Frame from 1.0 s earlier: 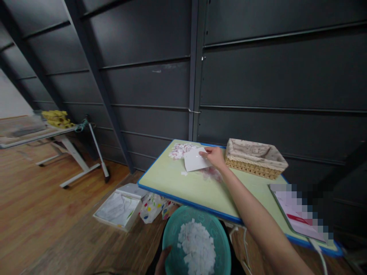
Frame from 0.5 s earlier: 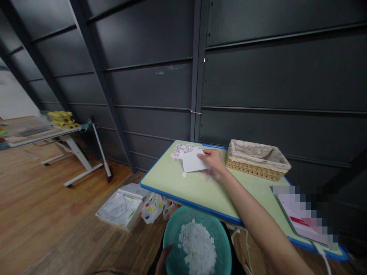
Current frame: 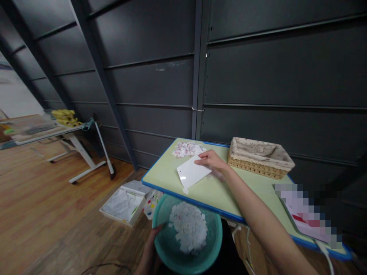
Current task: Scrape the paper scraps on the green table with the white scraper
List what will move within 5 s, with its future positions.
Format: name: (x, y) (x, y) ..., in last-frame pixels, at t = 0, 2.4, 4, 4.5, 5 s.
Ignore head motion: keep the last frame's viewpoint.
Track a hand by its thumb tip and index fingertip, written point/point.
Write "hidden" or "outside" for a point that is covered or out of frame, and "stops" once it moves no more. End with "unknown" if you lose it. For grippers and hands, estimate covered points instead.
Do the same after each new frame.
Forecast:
white plastic scraper: (193, 172) (200, 152) (200, 157) (199, 165) (197, 171)
small white paper scrap: hidden (191, 162) (190, 170) (192, 183) (191, 191)
right hand: (196, 164)/(197, 165) (206, 148)/(205, 147) (206, 150)/(205, 150) (203, 157)/(204, 158) (199, 164)/(200, 165)

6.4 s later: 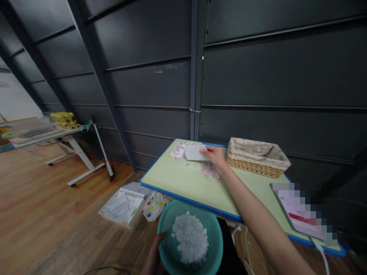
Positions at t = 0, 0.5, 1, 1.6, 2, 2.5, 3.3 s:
white plastic scraper: (196, 153) (205, 148) (202, 150) (203, 151) (200, 151) (205, 150) (197, 154)
left hand: (165, 232)/(173, 229) (165, 239)/(171, 234) stops
right hand: (202, 150)/(202, 148) (212, 146)/(213, 148) (209, 148)/(209, 150) (210, 148)/(210, 150) (207, 149)/(207, 151) (211, 147)/(211, 149) (205, 149)/(205, 151)

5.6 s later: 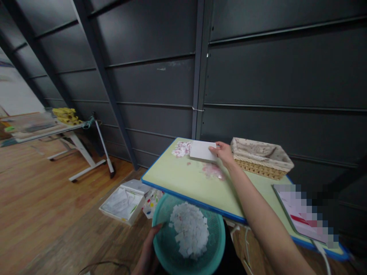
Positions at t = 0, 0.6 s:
teal plastic basin with paper scraps: (189, 232) (194, 240)
left hand: (162, 226)/(165, 219) (167, 236)/(173, 229)
right hand: (208, 148)/(212, 147) (206, 156)/(208, 156)

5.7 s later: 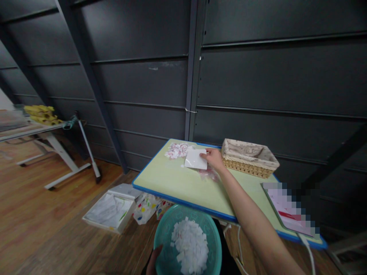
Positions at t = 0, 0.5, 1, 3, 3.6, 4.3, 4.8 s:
white plastic scraper: (196, 159) (197, 157) (198, 159) (192, 164) (192, 169) (196, 166) (193, 174)
teal plastic basin with paper scraps: hidden hidden (188, 243) (187, 243) (178, 235) (177, 238) (177, 238)
small white paper scrap: (183, 166) (183, 166) (183, 166) (179, 174) (179, 183) (180, 183) (179, 189)
right hand: (202, 154)/(201, 153) (204, 154)/(203, 152) (204, 155)/(202, 153) (197, 158)/(195, 158) (197, 162)/(197, 162) (202, 163)/(201, 161) (198, 169)/(196, 166)

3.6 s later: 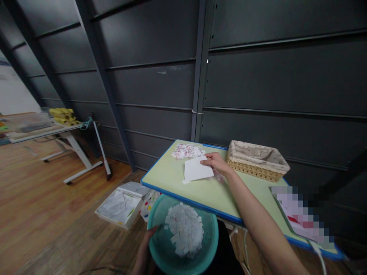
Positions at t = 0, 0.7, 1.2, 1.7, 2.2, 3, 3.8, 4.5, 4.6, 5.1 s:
white plastic scraper: (198, 169) (202, 167) (199, 174) (197, 180) (209, 167) (199, 181) (209, 156) (208, 156) (211, 156) (205, 157)
small white paper scrap: (185, 182) (186, 182) (184, 188) (185, 197) (185, 197) (185, 197) hidden hidden hidden hidden
right hand: (202, 163)/(203, 162) (208, 164)/(207, 162) (204, 170)/(202, 167) (202, 174)/(199, 171) (213, 162)/(213, 161) (203, 176)/(200, 173) (215, 154)/(216, 151) (215, 154)/(215, 152) (217, 153)/(217, 151) (213, 154)/(213, 152)

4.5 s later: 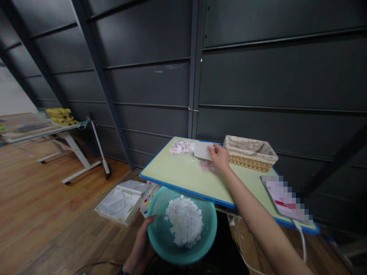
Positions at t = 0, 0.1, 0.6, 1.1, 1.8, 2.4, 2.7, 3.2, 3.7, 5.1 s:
white plastic scraper: (203, 150) (206, 151) (201, 152) (197, 152) (190, 154) (190, 155) (195, 158) stops
right hand: (210, 147)/(210, 146) (211, 147)/(212, 146) (208, 148)/(208, 146) (203, 150)/(203, 148) (196, 154)/(195, 152) (197, 154)/(196, 152) (200, 153)/(198, 151) (200, 153)/(199, 152) (199, 153)/(198, 152) (198, 154)/(197, 156)

